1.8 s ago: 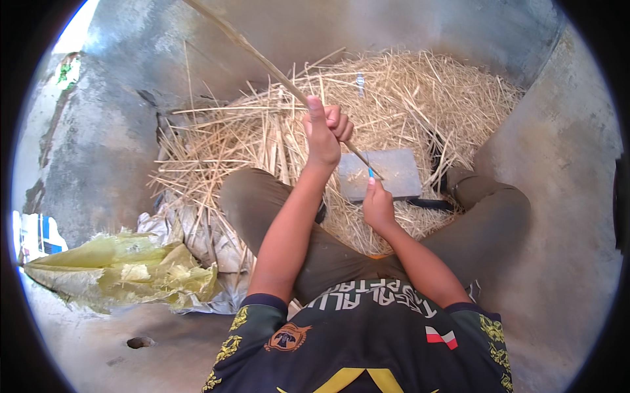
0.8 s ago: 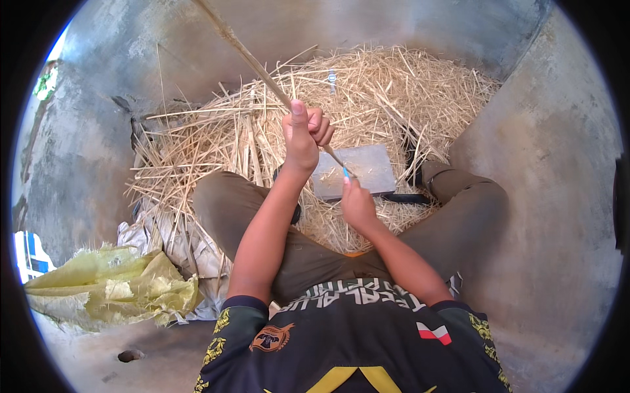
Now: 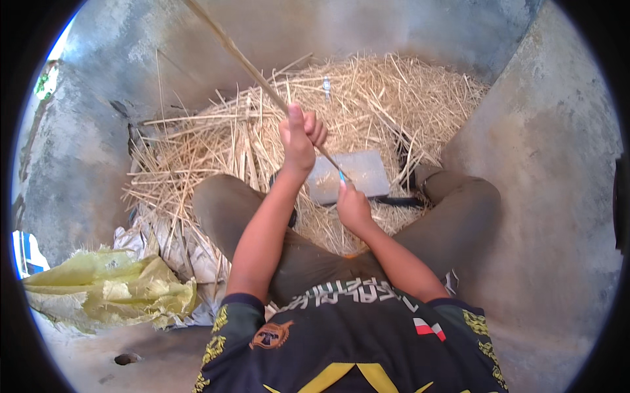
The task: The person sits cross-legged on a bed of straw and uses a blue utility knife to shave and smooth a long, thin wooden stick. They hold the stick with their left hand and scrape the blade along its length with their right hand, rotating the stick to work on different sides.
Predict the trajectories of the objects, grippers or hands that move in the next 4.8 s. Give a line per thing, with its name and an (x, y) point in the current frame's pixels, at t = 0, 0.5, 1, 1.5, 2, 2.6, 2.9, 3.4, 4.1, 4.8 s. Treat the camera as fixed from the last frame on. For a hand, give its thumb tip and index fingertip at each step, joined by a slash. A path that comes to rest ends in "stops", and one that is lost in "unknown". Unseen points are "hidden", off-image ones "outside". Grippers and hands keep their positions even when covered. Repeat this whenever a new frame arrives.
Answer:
long thin wooden stick: (270, 90) (273, 92) (270, 97) (271, 94) (259, 96) (262, 95) (262, 93) (293, 95) (297, 87) (293, 94)
blue utility knife: (343, 179) (364, 174) (355, 182) stops
large black knife: (392, 200) (392, 200) (392, 200) (386, 199) (390, 171) (298, 208) (306, 214) (334, 182) (343, 181) (348, 160)
left hand: (287, 105)/(304, 136) (280, 98)/(298, 131) (276, 98)/(295, 132) (276, 98)/(298, 133) (260, 94)/(282, 129) (263, 92)/(284, 130) (265, 90)/(285, 128) (303, 99)/(314, 132) (313, 104)/(319, 134) (305, 100)/(313, 131)
right hand: (343, 187)/(347, 197) (362, 177)/(369, 188) (405, 205)/(412, 198) (405, 205)/(410, 204) (410, 176)/(413, 169) (362, 202)/(357, 204) (342, 238)/(346, 231) (364, 205)/(371, 205) (365, 194)/(371, 195) (359, 186)/(364, 190)

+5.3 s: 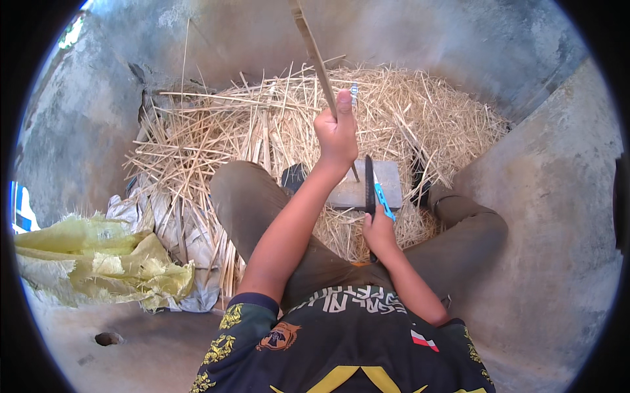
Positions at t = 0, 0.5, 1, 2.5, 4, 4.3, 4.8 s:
long thin wooden stick: (327, 88) (325, 84) (326, 85) (326, 88) (306, 87) (291, 83) (281, 86)
large black knife: (370, 198) (387, 180) (399, 163) (362, 198) (362, 199) (357, 211) (360, 244)
left hand: (341, 94)/(343, 130) (348, 89)/(341, 124) (348, 90)/(338, 121) (339, 91)/(339, 122) (323, 86)/(332, 120) (311, 83)/(322, 118) (301, 83)/(310, 117)
right hand: (370, 209)/(376, 209) (383, 199)/(388, 202) (390, 185)/(393, 188) (361, 207)/(366, 206) (359, 213)/(366, 213) (357, 228)/(357, 230) (374, 221)/(377, 217)

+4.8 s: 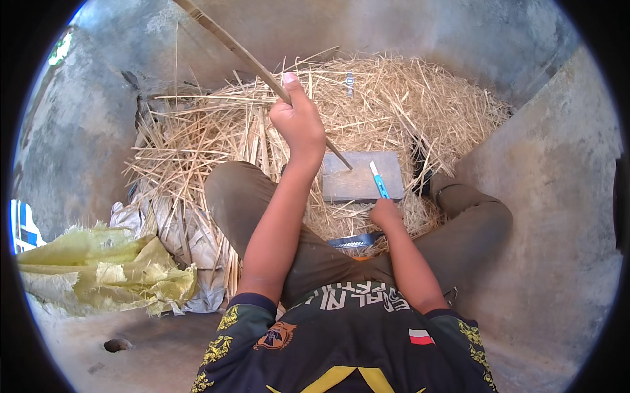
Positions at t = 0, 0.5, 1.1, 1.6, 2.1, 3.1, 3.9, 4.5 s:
long thin wooden stick: (270, 81) (307, 85) (314, 78) (274, 72) (271, 87) (243, 124) (233, 114) (246, 106)
blue utility knife: (380, 185) (382, 183) (359, 175) (352, 178) (359, 181) stops
left hand: (290, 76)/(301, 111) (323, 79)/(324, 114) (338, 83)/(326, 121) (315, 91)/(306, 121) (341, 110)/(324, 140) (305, 122)/(297, 153) (292, 115)/(287, 145) (315, 118)/(306, 147)
right hand: (377, 213)/(380, 209) (384, 197)/(391, 197) (357, 182)/(355, 192) (346, 184)/(342, 199) (350, 180)/(344, 197) (345, 186)/(341, 200) (345, 185)/(344, 197) (352, 185)/(349, 199)

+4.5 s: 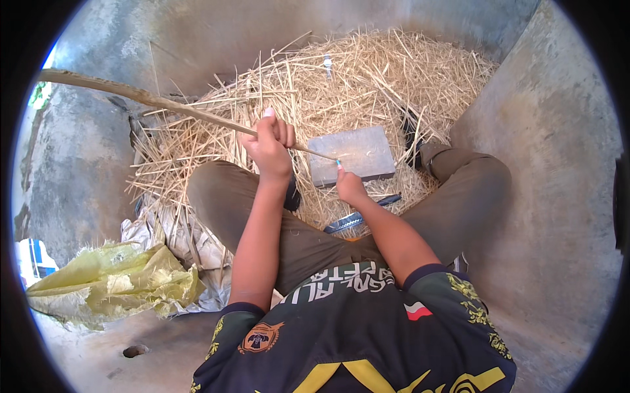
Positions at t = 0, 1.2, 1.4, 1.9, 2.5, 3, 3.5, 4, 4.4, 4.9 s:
long thin wooden stick: (202, 115) (220, 122) (210, 116) (212, 108) (206, 122) (206, 105) (202, 137) (192, 122) (180, 117) (175, 116)
blue utility knife: (339, 165) (341, 170) (343, 168) (344, 177) (349, 154) (340, 159) (326, 172) (329, 157) (325, 157) (336, 161)
left hand: (269, 110)/(267, 140) (269, 112)/(267, 144) (264, 108)/(263, 138) (265, 103)/(259, 131) (252, 107)/(253, 137) (261, 99)/(263, 131) (251, 116)/(263, 149) (242, 112)/(260, 143) (233, 109)/(248, 138) (232, 110)/(250, 137)
right hand: (340, 167)/(341, 182) (339, 172)/(342, 187) (344, 171)/(345, 185) (343, 179)/(348, 194) (348, 157)/(346, 178) (330, 167)/(335, 178) (321, 179)/(328, 189) (323, 160)/(327, 174) (325, 155)/(318, 158) (336, 154)/(334, 159)

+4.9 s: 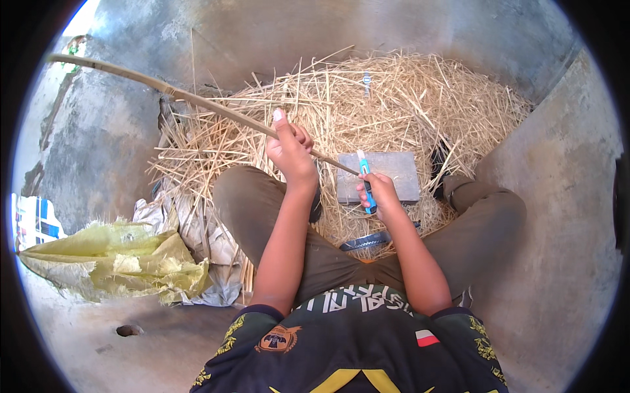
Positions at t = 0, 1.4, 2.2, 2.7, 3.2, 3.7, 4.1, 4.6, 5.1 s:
long thin wooden stick: (217, 108) (226, 109) (236, 104) (243, 102) (237, 116) (243, 122) (255, 117) (238, 125) (255, 133)
blue utility knife: (366, 180) (357, 170) (359, 184) (371, 172) (357, 181) (353, 179) (363, 181) (358, 187) (364, 182)
left hand: (276, 114)/(290, 144) (277, 109)/(284, 140) (297, 111)/(306, 142) (307, 114)/(310, 145) (323, 128)/(324, 159) (311, 127)/(314, 156) (329, 130)/(326, 164) (307, 128)/(307, 160) (313, 128)/(317, 160)
right hand: (367, 173)/(364, 178) (355, 184)/(354, 165) (358, 170)/(357, 186) (369, 162)/(361, 175) (349, 192)/(353, 198) (349, 187)/(353, 197) (364, 195)/(366, 198) (356, 195)/(359, 200) (364, 189)/(367, 195)

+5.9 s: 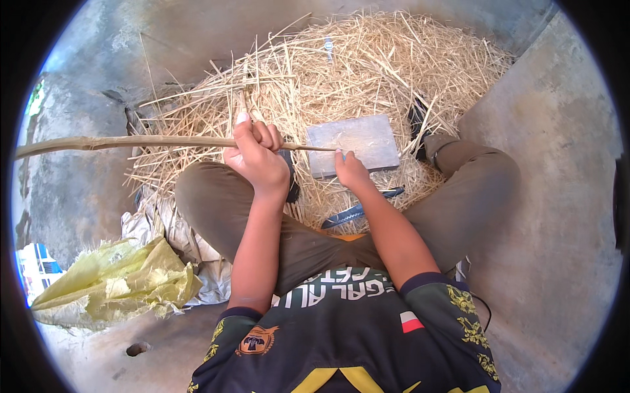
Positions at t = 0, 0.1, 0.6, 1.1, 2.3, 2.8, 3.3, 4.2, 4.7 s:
long thin wooden stick: (185, 140) (186, 137) (187, 126) (177, 114) (190, 136) (193, 126) (187, 122) (198, 131) (189, 128)
blue utility knife: (340, 151) (342, 153) (343, 153) hidden (311, 155) (322, 155) (343, 168) (323, 153) (324, 155)
left hand: (242, 117)/(252, 146) (240, 114)/(248, 146) (252, 108)/(259, 141) (252, 106)/(252, 138) (245, 119)/(250, 149) (248, 109)/(250, 141) (260, 107)/(260, 141) (240, 110)/(246, 141) (237, 111)/(242, 139)
right hand: (341, 153)/(344, 165) (344, 152)/(343, 166) (344, 150)/(346, 165) (345, 138)/(344, 154) (313, 156)/(316, 172) (323, 157)/(325, 169) (338, 164)/(337, 176) (325, 154)/(328, 171) (325, 157)/(330, 172)

